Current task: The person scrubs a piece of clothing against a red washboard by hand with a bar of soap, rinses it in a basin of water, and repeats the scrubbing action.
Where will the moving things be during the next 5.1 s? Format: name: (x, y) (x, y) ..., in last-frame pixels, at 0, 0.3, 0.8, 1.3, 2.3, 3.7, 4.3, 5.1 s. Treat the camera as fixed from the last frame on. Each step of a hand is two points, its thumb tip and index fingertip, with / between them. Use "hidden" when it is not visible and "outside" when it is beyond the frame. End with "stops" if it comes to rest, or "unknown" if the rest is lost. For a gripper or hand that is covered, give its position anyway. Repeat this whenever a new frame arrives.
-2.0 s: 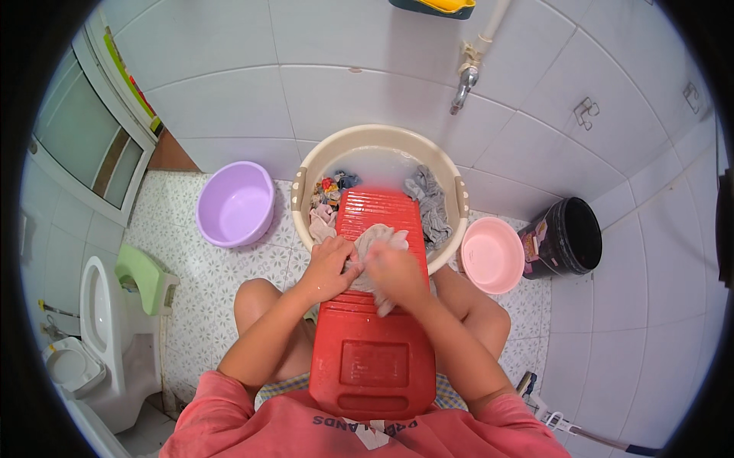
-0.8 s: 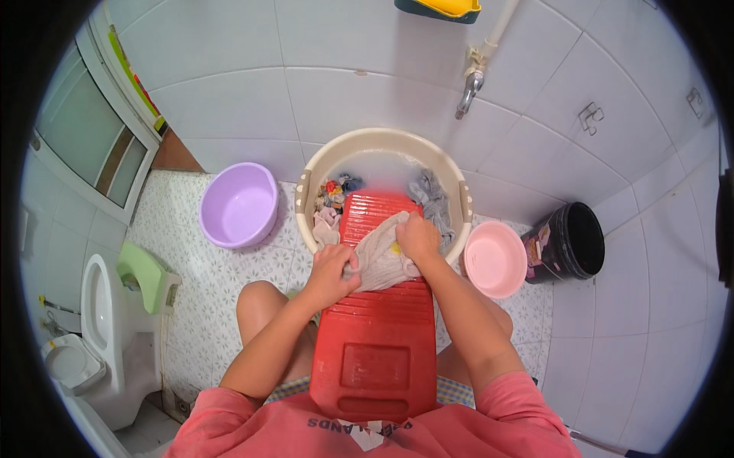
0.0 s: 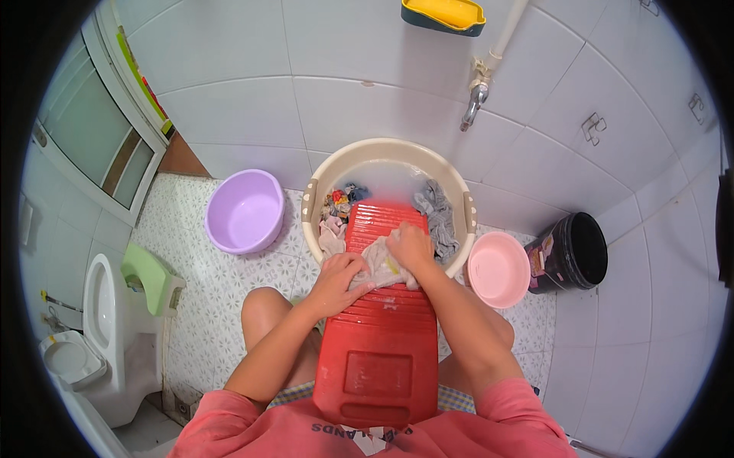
light beige garment: (382, 263) (384, 265) (367, 271) (367, 272) (368, 265) (380, 262) (363, 258) (393, 258)
yellow soap bar: (392, 264) hidden hidden hidden hidden (385, 262) (375, 256) (448, 220)
left hand: (370, 289)/(365, 272) (366, 288)/(360, 276) (364, 284)/(363, 252) (364, 286)/(364, 256) (358, 280)/(362, 259) (374, 273)/(376, 268) (359, 267)/(350, 246) (360, 270)/(361, 247)
right hand: (392, 240)/(400, 240) (395, 231)/(403, 232) (377, 264)/(383, 250) (367, 264)/(375, 254) (382, 262)/(389, 251) (393, 236)/(400, 234) (384, 260)/(383, 252) (442, 221)/(444, 222)

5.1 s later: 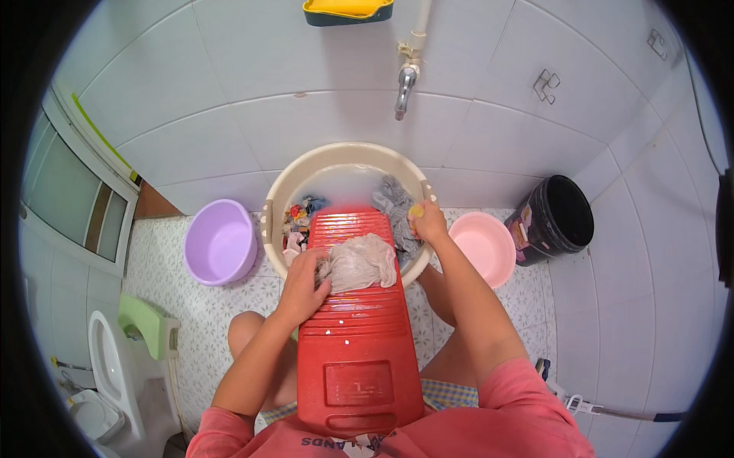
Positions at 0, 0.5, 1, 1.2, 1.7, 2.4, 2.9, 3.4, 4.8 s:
light beige garment: (360, 262) (365, 260) (359, 260) (353, 266) (342, 272) (337, 280) (340, 280) (347, 284) (349, 269)
left hand: (330, 280)/(325, 258) (348, 282)/(345, 265) (344, 280)/(329, 260) (337, 286)/(326, 282) (334, 277)/(330, 263) (335, 281)/(331, 266) (335, 279)/(332, 262) (322, 279)/(321, 267) (346, 262)/(337, 268)
right hand: (408, 214)/(412, 215) (413, 223)/(415, 223) (390, 240)/(399, 232) (362, 265)/(371, 243) (349, 246)/(354, 238) (347, 268)/(351, 257) (352, 266)/(360, 253) (358, 286)/(367, 278) (353, 265)/(360, 260)

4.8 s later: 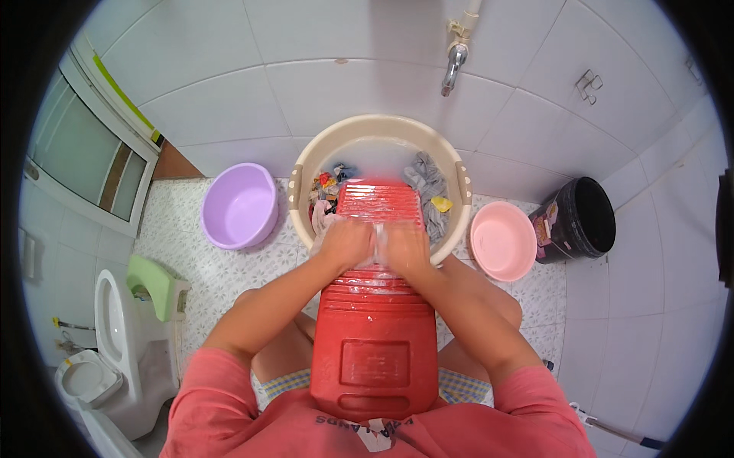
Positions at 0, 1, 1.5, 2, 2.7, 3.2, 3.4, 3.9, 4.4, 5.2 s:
light beige garment: (377, 243) (375, 265) (385, 230) (405, 225) (363, 201) (388, 248) (392, 258) (381, 246) (381, 251) (385, 223)
left hand: (375, 235)/(365, 240) (375, 268)/(367, 268) (359, 241)/(349, 223) (362, 237)/(362, 217) (350, 222)/(350, 180) (363, 246)/(361, 214) (383, 264)/(380, 245) (378, 230)/(374, 227) (378, 235)/(373, 226) (349, 229)/(361, 198)
right hand: (382, 239)/(390, 235) (384, 263)/(389, 257) (406, 229)/(420, 218) (448, 227)/(437, 208) (380, 201)/(374, 177) (429, 257)/(427, 226) (406, 263)/(411, 253) (389, 236)/(391, 235) (386, 233)/(388, 235) (410, 228)/(408, 210)

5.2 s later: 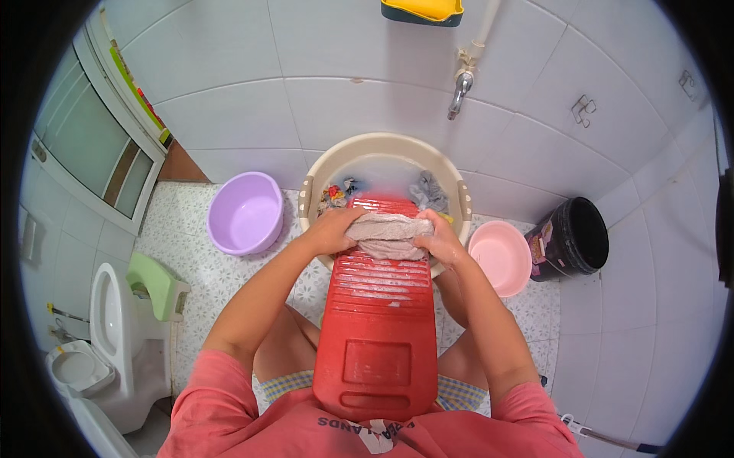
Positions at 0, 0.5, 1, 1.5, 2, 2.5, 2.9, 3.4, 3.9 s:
light beige garment: (389, 235) (377, 247) (387, 274) (388, 255) (385, 248) (391, 229) (387, 266) (389, 235) (386, 239)
left hand: (354, 240)/(367, 211) (366, 263)/(364, 241) (376, 264)/(371, 258) (380, 259)/(371, 258) (379, 245)/(369, 245) (379, 226)/(369, 221) (378, 291)/(377, 272) (389, 226)/(379, 228) (389, 234)/(375, 238)
right hand: (412, 240)/(411, 224) (401, 266)/(403, 246) (402, 272)/(410, 264) (388, 259)/(396, 258) (387, 250)/(393, 245) (403, 207)/(409, 211) (404, 255)/(414, 257) (393, 223)/(400, 223) (392, 227)/(398, 225)

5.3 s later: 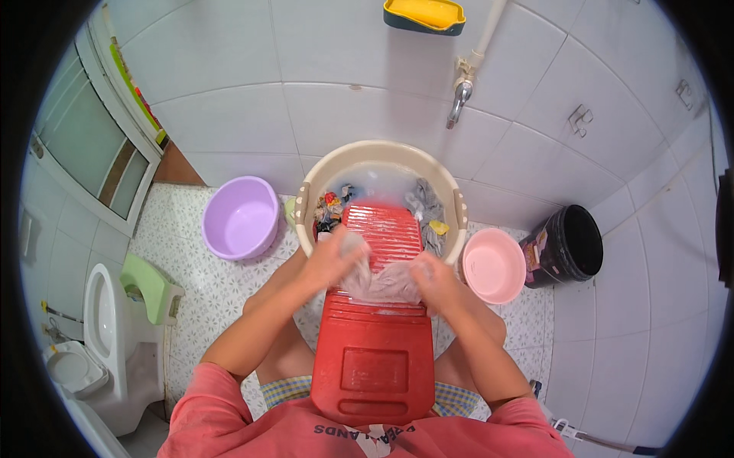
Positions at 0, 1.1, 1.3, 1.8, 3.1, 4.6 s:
light beige garment: (378, 279) (374, 268) (384, 231) (387, 241) (347, 249) (383, 262)
yellow soap bar: (438, 227) (438, 227) (438, 227) (436, 222) (360, 252) (407, 243)
left hand: (362, 253)/(354, 245) (376, 282)/(377, 264) (376, 224)/(370, 217) (350, 255)/(346, 241) (318, 251)/(327, 241) (349, 251)/(348, 252)
right hand: (410, 272)/(410, 266) (385, 270)/(391, 264) (392, 220)/(399, 217) (431, 224)/(430, 216) (395, 237)/(400, 237) (430, 243)/(419, 231)

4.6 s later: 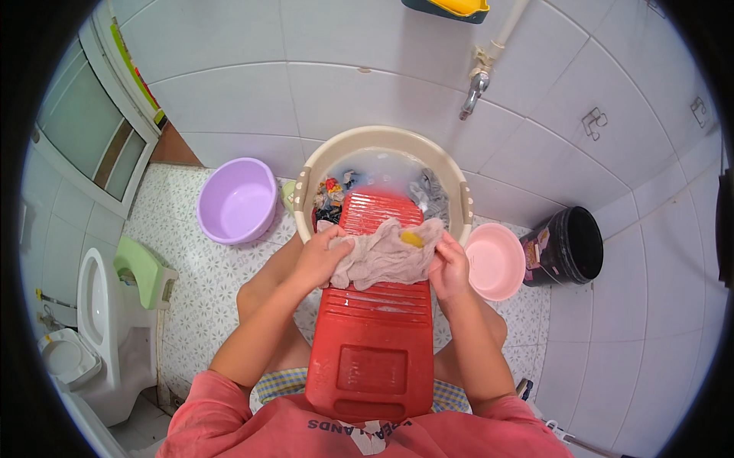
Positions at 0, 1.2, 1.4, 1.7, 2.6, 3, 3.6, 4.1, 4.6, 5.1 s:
light beige garment: (384, 255) (379, 250) (356, 253) (359, 252) (372, 246) (375, 246) (368, 241) (375, 245) (377, 237) (376, 236)
yellow soap bar: (412, 238) hidden hidden hidden (410, 231) (415, 225) (442, 214) stops
left hand: (350, 243)/(349, 243) (348, 259)/(343, 249) (347, 260)/(341, 250) (346, 259)/(341, 249) (326, 245)/(328, 240) (329, 249)/(328, 243) (335, 241)/(330, 237) (380, 225)/(372, 222) (374, 223)/(368, 220) (374, 221)/(365, 214)
right hand: (434, 239)/(424, 225) (408, 229)/(405, 220) (379, 244)/(377, 236) (385, 246)/(384, 242) (417, 229)/(420, 221) (421, 222)/(420, 216) (403, 246)/(412, 238) (385, 223)/(390, 223) (385, 222)/(390, 221) (387, 213)/(394, 213)

